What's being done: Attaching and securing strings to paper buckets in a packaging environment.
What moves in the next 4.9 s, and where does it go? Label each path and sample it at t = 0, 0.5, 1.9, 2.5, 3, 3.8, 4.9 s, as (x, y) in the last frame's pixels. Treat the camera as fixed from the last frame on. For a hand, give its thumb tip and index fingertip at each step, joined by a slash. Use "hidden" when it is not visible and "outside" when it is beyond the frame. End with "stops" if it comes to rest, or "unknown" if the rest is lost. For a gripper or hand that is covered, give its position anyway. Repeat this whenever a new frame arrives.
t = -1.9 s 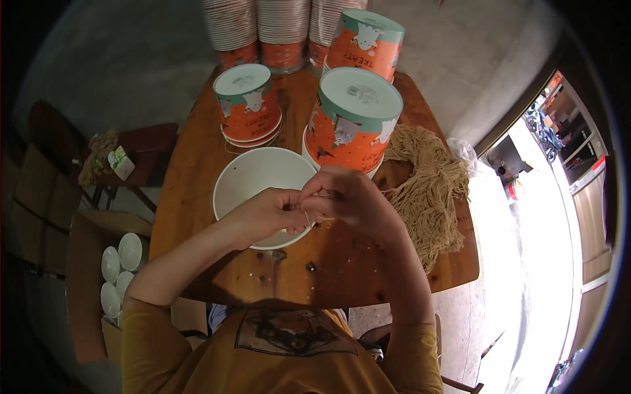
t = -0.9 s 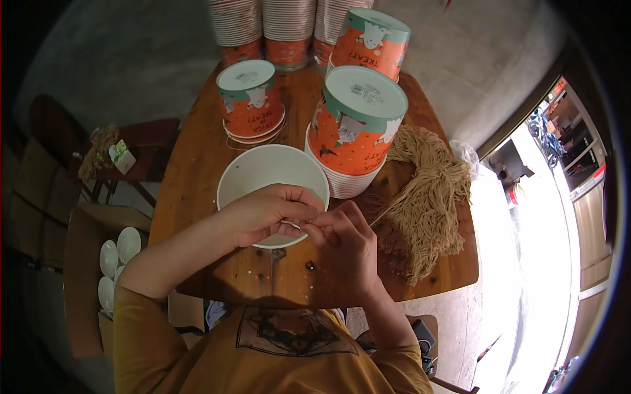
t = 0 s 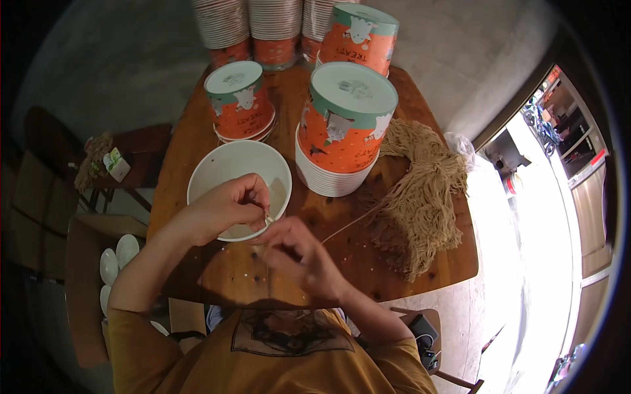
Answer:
orange Halloween paper bucket: (240, 187) (252, 198) (259, 194) stops
tan twine string: (270, 223) (303, 210) (298, 213) (305, 220) (305, 221) (308, 211) (310, 215)
left hand: (264, 218)/(265, 206) (293, 218)/(296, 204) (289, 216)/(288, 208) (299, 222)/(294, 212) (300, 222)/(297, 214) (298, 218)/(295, 201) (302, 215)/(304, 203)
right hand: (266, 258)/(265, 240) (308, 218)/(317, 194) (305, 218)/(315, 213) (307, 227)/(318, 223) (306, 230)/(317, 226) (311, 218)/(320, 211) (314, 217)/(325, 212)

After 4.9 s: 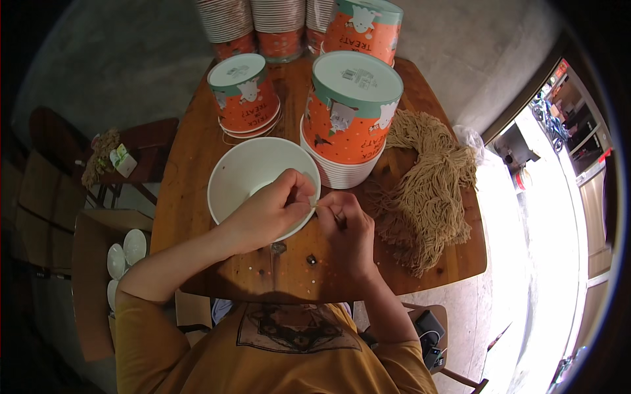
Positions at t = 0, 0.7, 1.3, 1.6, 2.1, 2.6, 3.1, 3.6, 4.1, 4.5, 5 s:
orange Halloween paper bucket: (263, 187) (263, 187) (263, 187) (260, 180) (273, 188) (281, 181) (276, 179) (276, 180) (245, 197) (238, 196) (238, 196)
tan twine string: (314, 207) (316, 210) (316, 212) (317, 212) (280, 203) (270, 200) (269, 202) (283, 179) (296, 177) (293, 166) (275, 171)
left hand: (307, 207)/(309, 195) (299, 203)/(301, 205) (304, 204)/(302, 204) (305, 205)/(294, 198) (249, 239)/(253, 234) (269, 213)/(257, 212) (260, 232)/(252, 221) (224, 216)/(232, 207) (227, 188)/(233, 169) (310, 237)/(312, 236) (288, 233)/(284, 226)
right hand: (319, 209)/(330, 204) (323, 217)/(332, 212) (322, 220)/(328, 215) (332, 228)/(337, 219) (293, 201)/(299, 201) (278, 199)/(284, 198) (277, 188)/(287, 190) (297, 163)/(289, 164) (362, 158)/(347, 157) (356, 151)/(341, 145) (328, 207)/(327, 185)

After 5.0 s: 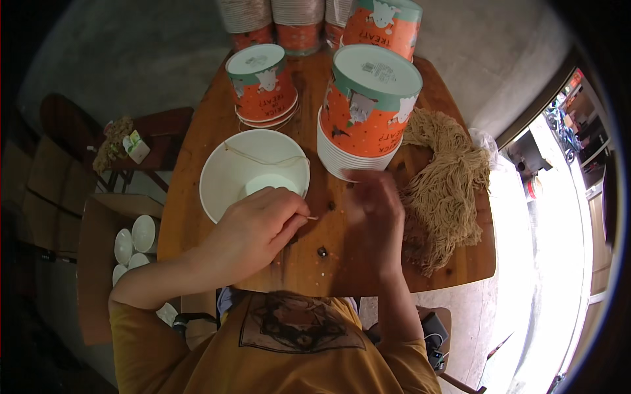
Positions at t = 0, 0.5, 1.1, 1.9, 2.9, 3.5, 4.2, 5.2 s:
orange Halloween paper bucket: (254, 181) (259, 182) (258, 182) (255, 183) (255, 178) (268, 181) stops
tan twine string: (294, 159) (311, 165) (311, 169) (309, 168) (297, 166) (312, 162) (320, 194) (317, 206)
left hand: (304, 223)/(300, 215) (284, 207)/(280, 200) (275, 218)/(278, 213) (277, 214)/(282, 211) (282, 189)/(284, 185) (300, 199)/(302, 196) (314, 203)/(314, 210) (308, 210)/(310, 197)
right hand: (345, 199)/(345, 177) (315, 228)/(317, 222) (299, 229)/(302, 224) (293, 228)/(301, 227) (293, 208)/(297, 200) (320, 206)/(323, 195) (329, 206)/(335, 193) (320, 212)/(330, 209)

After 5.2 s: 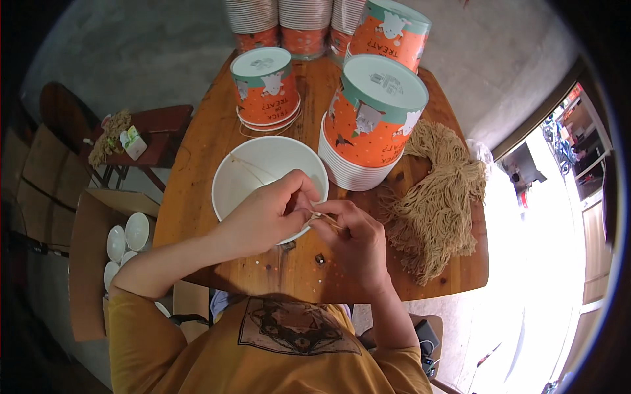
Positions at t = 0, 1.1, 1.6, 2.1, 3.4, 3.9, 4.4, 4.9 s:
left hand: (309, 219)/(311, 206) (300, 219)/(298, 213) (301, 224)/(303, 213) (311, 219)/(316, 190) (310, 219)/(310, 198) stops

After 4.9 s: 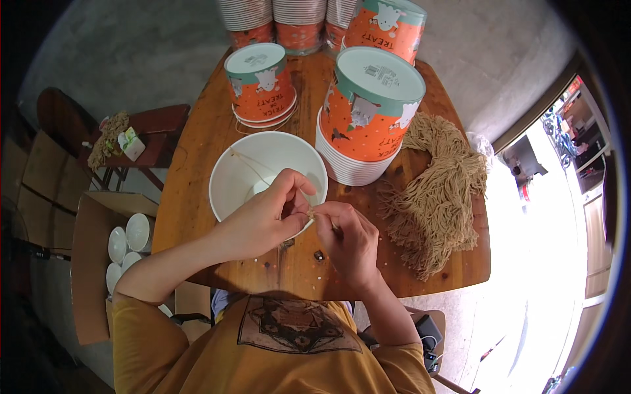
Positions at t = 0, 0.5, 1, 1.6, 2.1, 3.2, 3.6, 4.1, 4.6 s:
orange Halloween paper bucket: (268, 182) (268, 182) (268, 182) (268, 182) (268, 182) (286, 199) (286, 194) (271, 208) (209, 256)
tan twine string: (311, 212) (312, 218) (318, 217) (317, 219) (318, 215) (316, 163) (313, 156) (297, 202) (279, 167)
left hand: (304, 219)/(307, 194) (295, 222)/(298, 216) (300, 222)/(299, 217) (299, 219)/(297, 213) (298, 220)/(295, 214) (263, 224)/(256, 220) (264, 243)/(259, 232) (232, 229)/(246, 226) (203, 196)/(213, 190)
right hand: (319, 219)/(325, 210) (325, 222)/(329, 216) (326, 230)/(330, 216) (328, 229)/(328, 222) (331, 235)/(331, 228) (280, 205)/(286, 202) (285, 197)/(291, 194) (295, 202)/(294, 192) (268, 247)/(273, 243)

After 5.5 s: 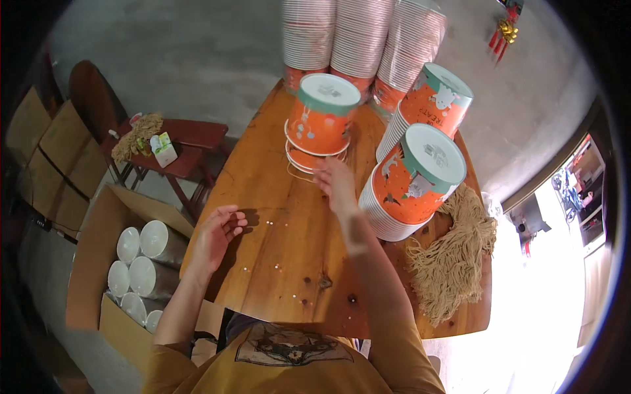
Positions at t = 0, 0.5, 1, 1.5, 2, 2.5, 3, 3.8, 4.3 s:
orange Halloween paper bucket: (418, 174) (419, 176) (426, 166) (434, 156) (329, 224) (340, 225) stops
tan twine string: hidden hidden hidden hidden hidden (444, 253) (409, 275) (409, 281) (403, 276)
left hand: (226, 213)/(234, 208) (342, 236)/(346, 207) (371, 231)/(375, 199) (338, 163)/(345, 128) (340, 262)/(342, 255) (355, 275)/(368, 257) (344, 293)/(347, 284) (338, 290)/(340, 283) (340, 269)/(354, 252)
right hand: (329, 157)/(324, 160) (422, 181)/(432, 165) (442, 161)/(447, 146) (501, 239)/(512, 233) (428, 268)/(427, 260) (400, 286)/(407, 273) (354, 298)/(360, 289) (348, 295)/(352, 292) (357, 271)/(366, 270)

